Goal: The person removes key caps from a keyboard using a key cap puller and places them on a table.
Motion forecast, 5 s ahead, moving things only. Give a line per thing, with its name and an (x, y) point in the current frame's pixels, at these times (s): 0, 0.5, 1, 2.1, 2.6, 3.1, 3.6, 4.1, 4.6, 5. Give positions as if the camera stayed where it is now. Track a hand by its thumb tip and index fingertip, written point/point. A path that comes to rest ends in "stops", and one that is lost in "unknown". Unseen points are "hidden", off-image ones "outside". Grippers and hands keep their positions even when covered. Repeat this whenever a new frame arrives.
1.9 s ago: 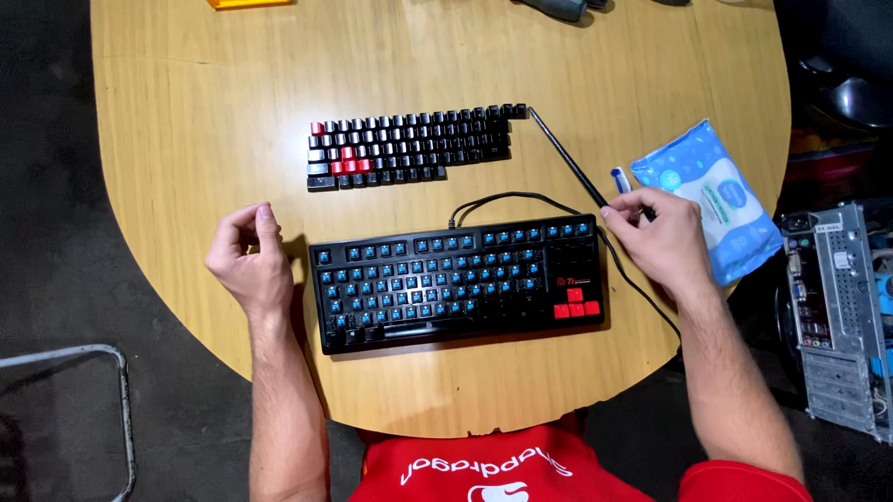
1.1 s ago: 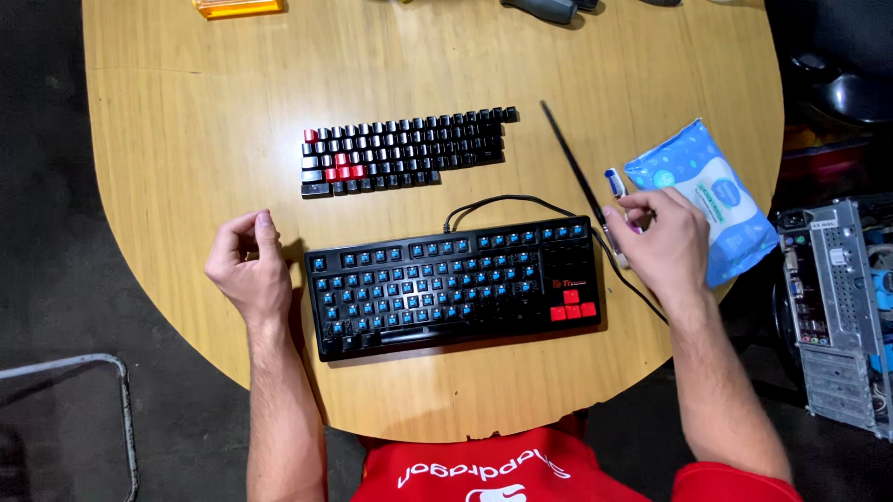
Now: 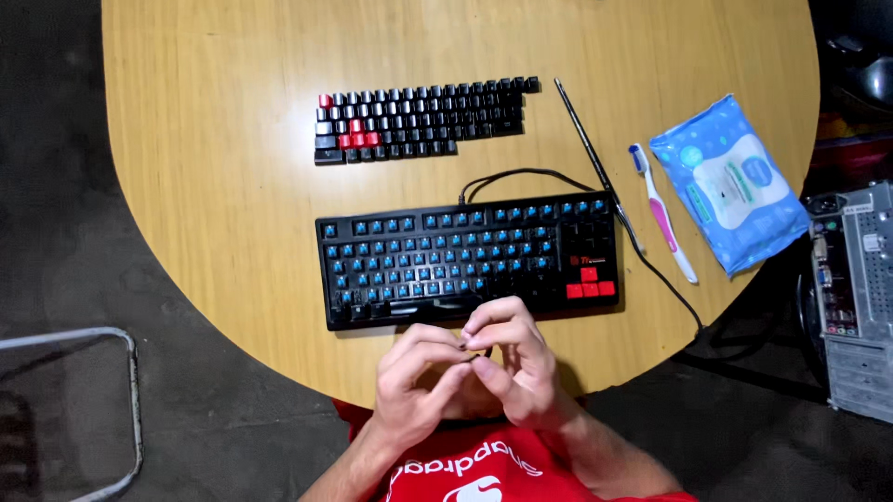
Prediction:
black ring keycap puller: (477, 349) (572, 329) (507, 287) (500, 289) (532, 298) (603, 322) (544, 261) hidden hidden hidden
small black keycap: hidden hidden hidden hidden (509, 304) (537, 313) (494, 279) (464, 155) (461, 154) (457, 148)
left hand: (467, 364)/(464, 355) (551, 353)/(542, 341) (464, 317)/(434, 276) (473, 323)/(462, 221) (510, 332)/(515, 302) (515, 309)/(533, 301) (484, 281)/(497, 272) (234, 169)/(216, 156) stops
right hand: (480, 360)/(472, 346) (563, 356)/(578, 312) (494, 293)/(497, 277) (488, 298)/(491, 292) (524, 318)/(539, 284) (585, 290)/(567, 274) (499, 292)/(492, 277) (469, 165)/(467, 150) (469, 163)/(474, 155) (469, 158)/(473, 155)

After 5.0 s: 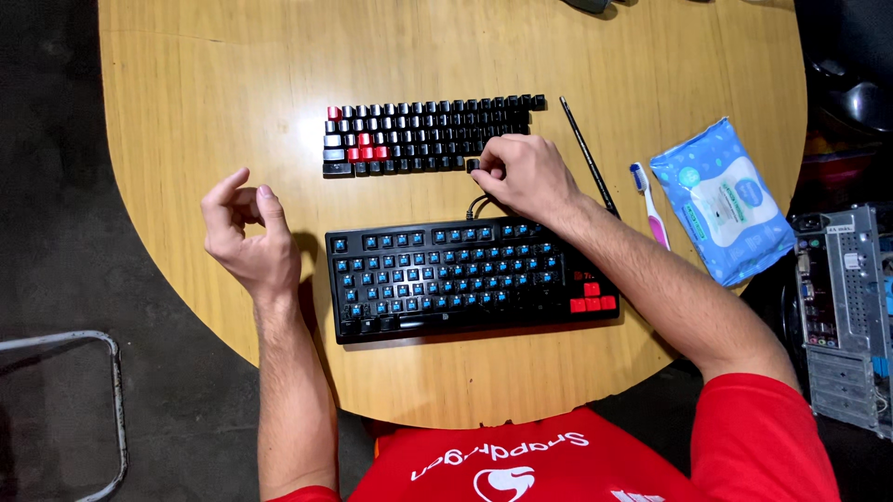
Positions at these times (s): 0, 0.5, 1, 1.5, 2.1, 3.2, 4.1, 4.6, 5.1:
black ring keycap puller: hidden hidden (583, 358) (595, 371) (541, 306) (584, 315) (579, 295) (532, 177) (521, 164)
small black keycap: hidden hidden hidden hidden hidden (557, 316) (539, 308) (493, 179) (487, 161)
left hand: (258, 188)/(243, 174) (265, 191)/(249, 177) (575, 370)/(571, 342) (577, 389)/(574, 382) (492, 327)/(481, 249) (503, 337)/(506, 245) (525, 309)/(540, 303) (332, 161)/(335, 158) (272, 157)/(254, 136)
right hand: (483, 174)/(486, 172) (482, 169)/(495, 169) (582, 396)/(590, 360) (587, 392)/(600, 356) (523, 311)/(533, 298) (569, 335)/(596, 308) (537, 317)/(535, 300) (501, 188)/(500, 172) (497, 169)/(502, 158)

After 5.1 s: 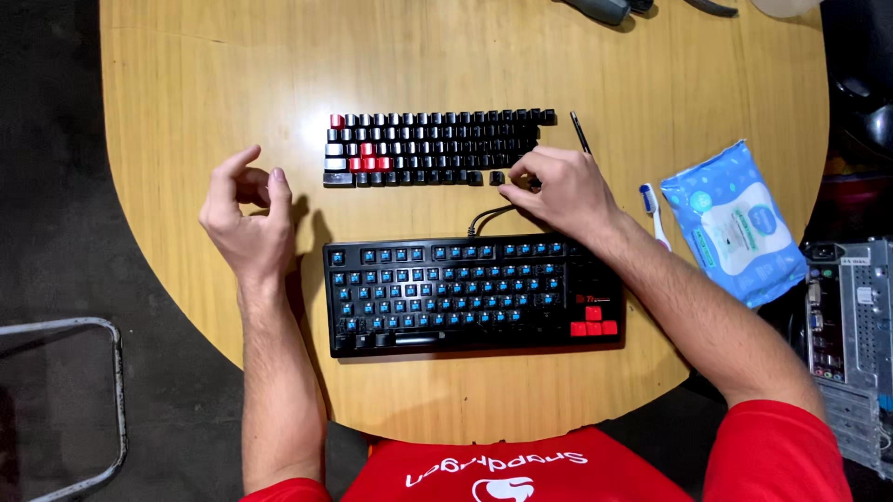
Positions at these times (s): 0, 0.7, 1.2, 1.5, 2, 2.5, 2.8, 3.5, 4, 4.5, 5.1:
black ring keycap puller: (532, 183) (536, 181) (540, 179) (542, 178) (609, 371) (599, 400) (592, 340) (563, 337) stops
left hand: (276, 170)/(257, 149) (274, 170)/(258, 150) (277, 170)/(260, 150) (275, 171)/(259, 153) (602, 390)/(594, 367) (587, 410)/(586, 403) (547, 371)/(538, 284) (514, 369)/(528, 262) stops
right hand: (507, 186)/(512, 176) (487, 189)/(502, 179) (484, 186)/(502, 180) (503, 184)/(521, 177) (631, 394)/(622, 378) (584, 423)/(606, 382) (570, 345)/(579, 326) (548, 340)/(550, 324) stops

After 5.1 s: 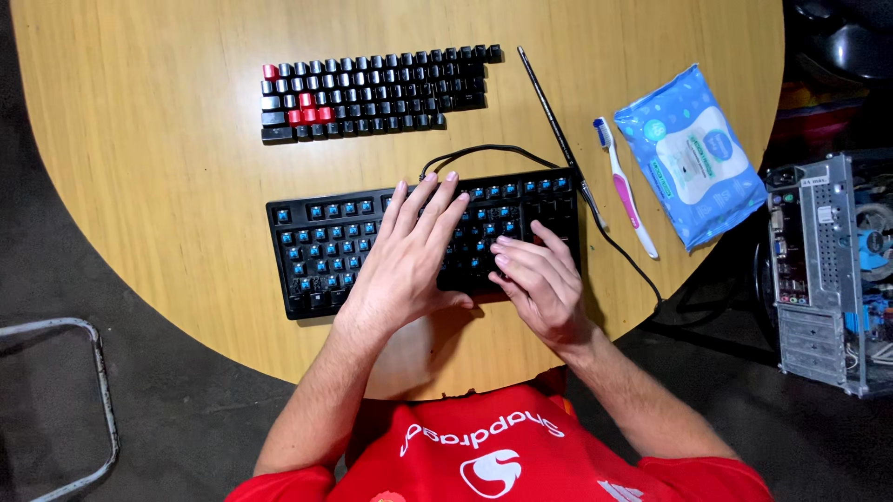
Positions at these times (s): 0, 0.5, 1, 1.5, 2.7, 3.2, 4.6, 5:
black ring keycap puller: (502, 266) (501, 265) (498, 265) (500, 267) (499, 265) (501, 263) (515, 261) (522, 261)
right hand: (487, 274)/(492, 258) (487, 273)/(491, 256) (484, 274)/(489, 261) (487, 276)/(492, 263) (486, 275)/(493, 259) (488, 274)/(497, 258) (503, 271)/(507, 256) (509, 271)/(514, 258)

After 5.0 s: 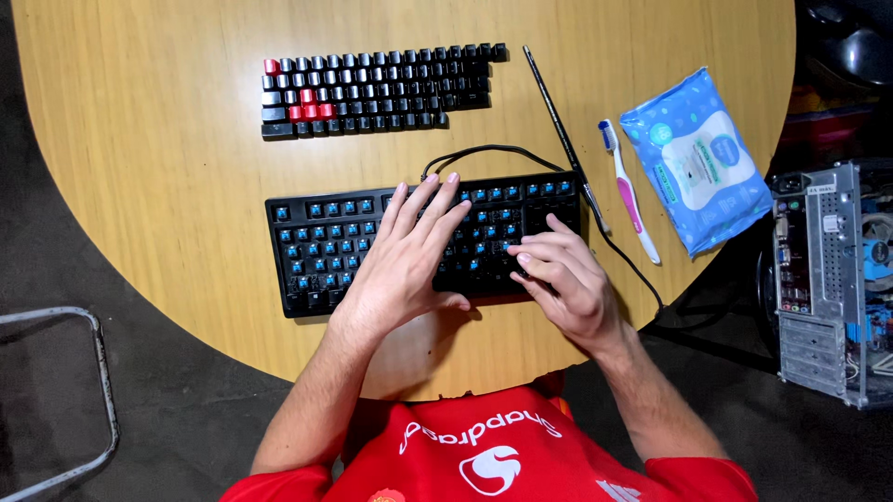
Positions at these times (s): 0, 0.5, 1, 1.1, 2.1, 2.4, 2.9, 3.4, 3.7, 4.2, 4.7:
black ring keycap puller: (522, 265) (540, 264) (534, 277) (538, 274) (530, 116) (516, 113) (507, 114) (501, 112) (498, 114) (510, 107) (551, 342)
long black shift keycap: hidden (528, 272) (505, 279) (507, 280) (483, 127) (473, 123) (465, 120) stops
left hand: (467, 316)/(468, 205) (467, 314)/(468, 205) (501, 293)/(507, 273) (492, 283)/(499, 270) (381, 198)/(353, 160) (391, 207)/(385, 190) (386, 208)/(386, 199) (390, 212)/(387, 200) (390, 211)/(390, 202) (389, 212)/(388, 202) (530, 355)/(524, 333)
right hand: (508, 275)/(514, 262) (526, 269)/(539, 258) (507, 289)/(529, 265) (521, 282)/(544, 260) (501, 133)/(503, 113) (493, 128)/(497, 109) (481, 128)/(492, 118) (474, 127)/(493, 121) (470, 124)/(491, 122) (472, 115)/(497, 120) (548, 357)/(525, 339)

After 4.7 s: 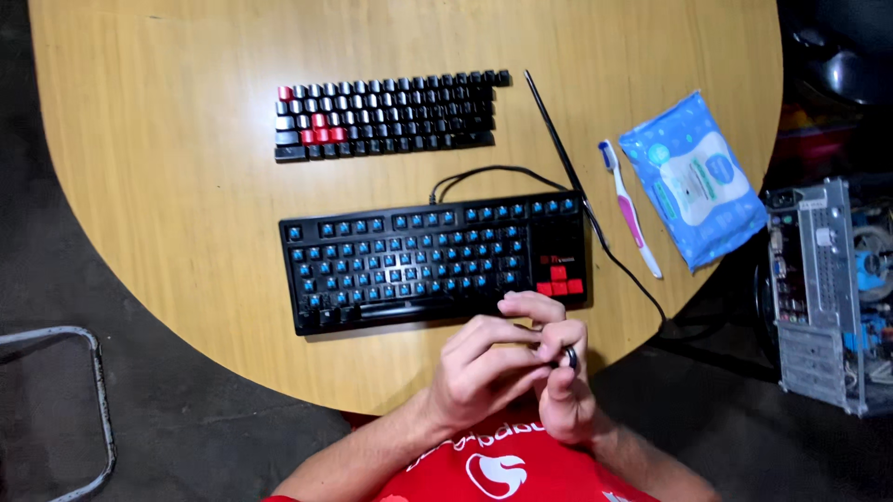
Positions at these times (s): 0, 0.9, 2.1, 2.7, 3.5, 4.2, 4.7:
black mechanical keyboard: (435, 262) (435, 262) (417, 271) (421, 286) stops
black ring keycap puller: (568, 358) (519, 385) (571, 308) (558, 328) (443, 347) (299, 355) (301, 352)
left hand: (547, 372)/(542, 351) (508, 397)/(505, 390) (285, 301)/(258, 287) (429, 326)/(418, 312) (279, 331)/(279, 298) (304, 358)/(290, 316) (310, 360)/(288, 311)
right hand: (568, 374)/(542, 356) (514, 407)/(516, 373) (558, 317)/(572, 292) (538, 343)/(603, 334) (432, 363)/(444, 335) (290, 367)/(287, 353) (291, 365)/(291, 351)

